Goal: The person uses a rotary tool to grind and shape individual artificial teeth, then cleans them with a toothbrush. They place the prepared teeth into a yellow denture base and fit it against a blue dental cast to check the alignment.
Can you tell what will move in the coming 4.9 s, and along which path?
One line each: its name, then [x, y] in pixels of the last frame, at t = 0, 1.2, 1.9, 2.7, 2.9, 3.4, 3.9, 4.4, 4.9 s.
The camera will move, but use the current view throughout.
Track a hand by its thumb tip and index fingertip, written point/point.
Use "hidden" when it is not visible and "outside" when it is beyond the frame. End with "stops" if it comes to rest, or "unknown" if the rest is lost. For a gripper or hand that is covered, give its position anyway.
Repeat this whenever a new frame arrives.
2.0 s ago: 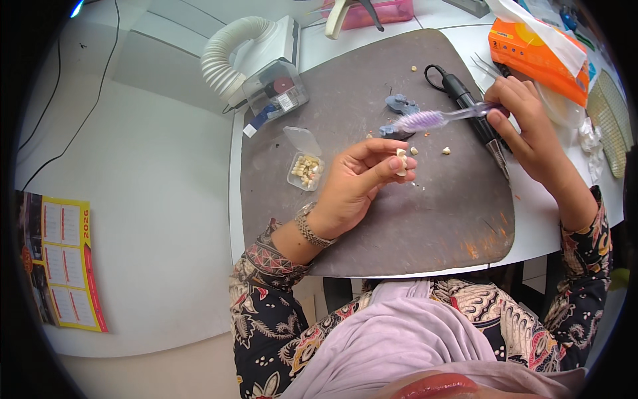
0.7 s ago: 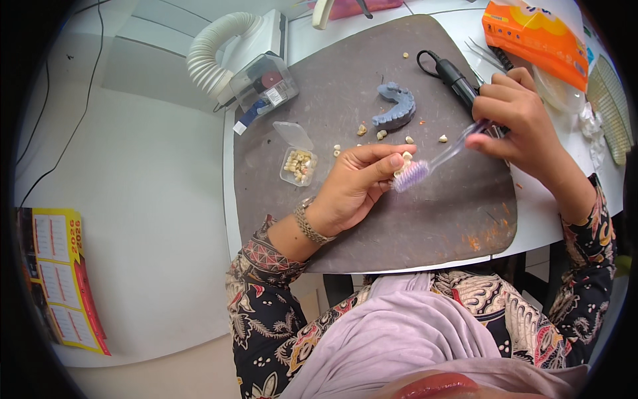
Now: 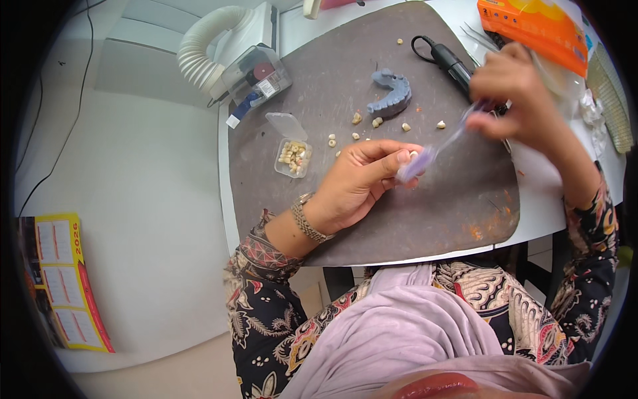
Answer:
purple toothbrush: [455, 133] [458, 135] [461, 112] [462, 97] [458, 122] [460, 140] [462, 138] [492, 121] [488, 141]
ivory dental bridge: [412, 158] [414, 159] [408, 149] [403, 146] [405, 144] [410, 153] hidden hidden hidden
left hand: [401, 152]/[418, 149] [402, 155]/[419, 144] [398, 148]/[412, 130] [389, 145]/[404, 130] [392, 143]/[406, 128] [400, 161]/[410, 141] [404, 171]/[411, 147] [416, 178]/[425, 162] [414, 173]/[424, 159]
right hand: [474, 113]/[494, 96] [471, 124]/[502, 94] [472, 106]/[505, 79] [477, 92]/[509, 77] [472, 110]/[507, 88] [472, 129]/[501, 92] [477, 110]/[496, 89] [491, 111]/[517, 80] [487, 135]/[508, 93]

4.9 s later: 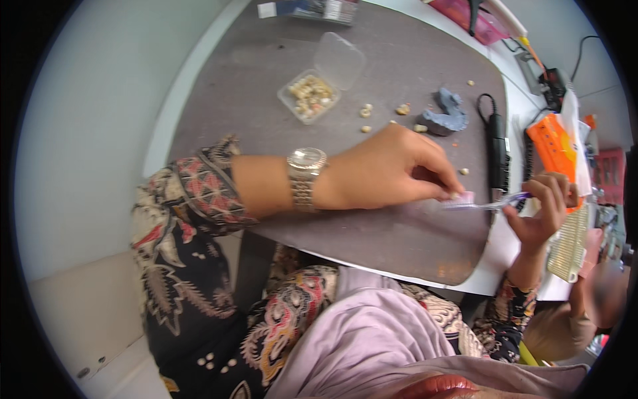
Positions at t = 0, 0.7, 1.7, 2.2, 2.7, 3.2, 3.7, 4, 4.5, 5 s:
purple toothbrush: [492, 205] [494, 205] [517, 184] [546, 168] [520, 173] [507, 195] [502, 195] [522, 176] [485, 212] [489, 208]
ivory dental bridge: hidden [453, 193] [455, 176] [457, 173] [455, 170] [456, 165] [453, 165] [455, 167] hidden hidden
left hand: [442, 195]/[455, 189] [439, 194]/[450, 188] [458, 172]/[464, 171] [462, 163]/[466, 164] [460, 162]/[466, 164] [460, 155]/[466, 156] [457, 153]/[464, 156] [460, 163]/[466, 162] [439, 188]/[455, 178] [432, 205]/[448, 197]
right hand: [497, 201]/[527, 187] [501, 203]/[531, 194] [517, 186]/[535, 187] [544, 175]/[550, 184] [522, 179]/[541, 184] [523, 193]/[543, 195] [512, 190]/[534, 192] [528, 182]/[546, 187] [488, 212]/[519, 193] [491, 208]/[523, 194]

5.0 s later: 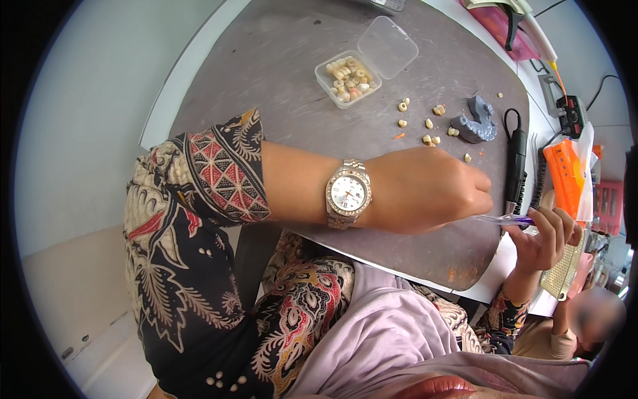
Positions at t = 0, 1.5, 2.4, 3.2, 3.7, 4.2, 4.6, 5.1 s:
purple toothbrush: [501, 219] [484, 224] [505, 217] [491, 217] [497, 219] [491, 225] [476, 226] [473, 220]
left hand: [455, 212]/[473, 206] [448, 212]/[465, 210] [453, 205]/[465, 201] [449, 212]/[458, 207] [450, 209]/[455, 203] [454, 216]/[457, 209] [445, 219]/[451, 213] [433, 213]/[438, 207]
right hand: [503, 220]/[535, 213] [495, 224]/[524, 218] [510, 222]/[535, 221] [494, 221]/[522, 219] [502, 221]/[527, 220] [498, 227]/[524, 224] [482, 230]/[514, 224] [484, 230]/[511, 223]

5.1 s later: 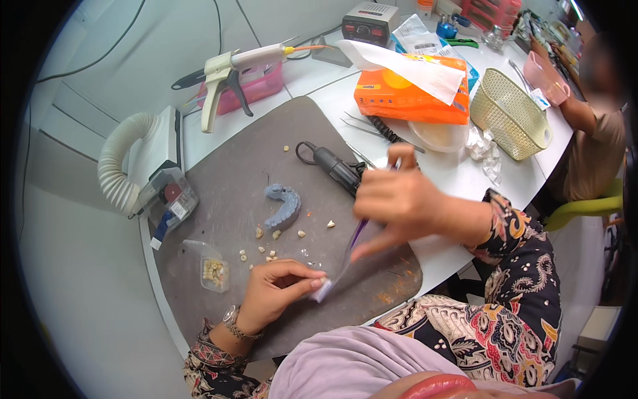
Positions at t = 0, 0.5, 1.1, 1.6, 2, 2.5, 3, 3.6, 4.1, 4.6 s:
purple toothbrush: [348, 254] [348, 241] [345, 119] [327, 150] stops
ivory dental bridge: hidden hidden [304, 266] [305, 256] [307, 247] [275, 254] stops
pale green plastic basket: [509, 114] [509, 114] [509, 114] [509, 114] [497, 108] [481, 106] [336, 225] [350, 248] [351, 246] [351, 242]
yellow dental cast: hidden hidden hidden hidden hidden hidden [362, 221] [366, 236] [367, 231] [352, 222]
left hand: [316, 284]/[319, 275] [309, 280]/[311, 271] [301, 268]/[304, 259] [295, 257]/[299, 245] [305, 254]/[309, 240] [320, 248]/[274, 195] [336, 273]/[285, 221] [330, 280]/[298, 249] [322, 282]/[298, 247] [325, 279]/[300, 243]
right hand: [357, 254]/[372, 220] [362, 245]/[375, 207] [375, 140]/[370, 118] [482, 99]/[493, 87] [476, 92]/[481, 75] [468, 96]/[468, 64] [346, 286]/[337, 282] [396, 228]/[381, 225] [384, 226]/[374, 213] [355, 237]/[344, 223]

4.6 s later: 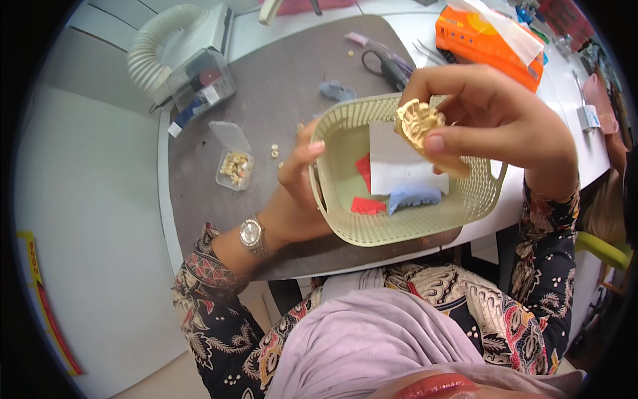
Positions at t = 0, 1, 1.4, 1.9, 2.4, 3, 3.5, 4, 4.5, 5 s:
pale green plastic basket: [407, 170] [414, 212] [411, 207] [405, 196] [401, 193] [400, 195] [394, 194] [398, 200] [399, 200] [385, 172]
yellow dental cast: [427, 132] [411, 194] [414, 189] [402, 179] [405, 171] [405, 173] [401, 175] [405, 178] [405, 177] [392, 163]
left hand: [359, 210]/[345, 152] [363, 250]/[369, 179] [365, 243]/[364, 167] [368, 236]/[355, 151] [375, 238]/[364, 159] [353, 187]/[362, 166] [353, 193]/[366, 169] [367, 207]/[371, 177] [379, 217]/[369, 173] [370, 227]/[364, 170]
right hand: [428, 150]/[414, 133] [473, 192]/[441, 177] [482, 187]/[462, 172] [454, 178]/[438, 167] [466, 186]/[457, 174] [464, 202]/[464, 194] [463, 212]/[460, 204] [457, 197]/[453, 187] [433, 165]/[421, 153] [425, 152]/[415, 143]

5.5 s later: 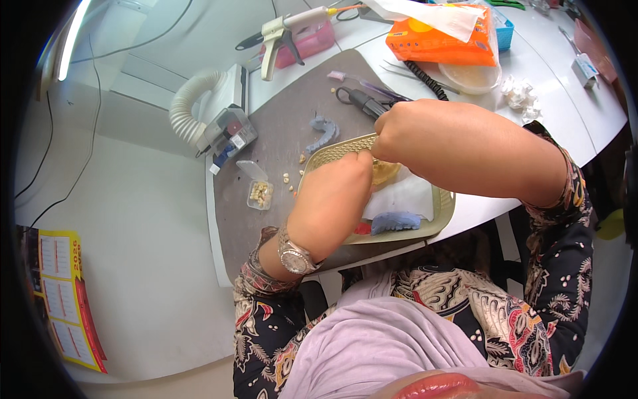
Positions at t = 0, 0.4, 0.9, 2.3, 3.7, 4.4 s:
yellow dental cast: [384, 173] [385, 185] [399, 189] [369, 125] [366, 125] [360, 136]
small tooth crown: hidden hidden [399, 145] [366, 117] [360, 121] [362, 142]
left hand: [368, 192]/[361, 172] [366, 190]/[368, 173] [377, 194]/[384, 182] [358, 141]/[359, 116] [357, 144]/[355, 115] [353, 155]/[336, 113]
right hand: [410, 156]/[398, 146] [407, 137]/[400, 133] [411, 144]/[399, 136] [386, 119]/[364, 106] [388, 126]/[361, 105] [388, 161]/[350, 134]

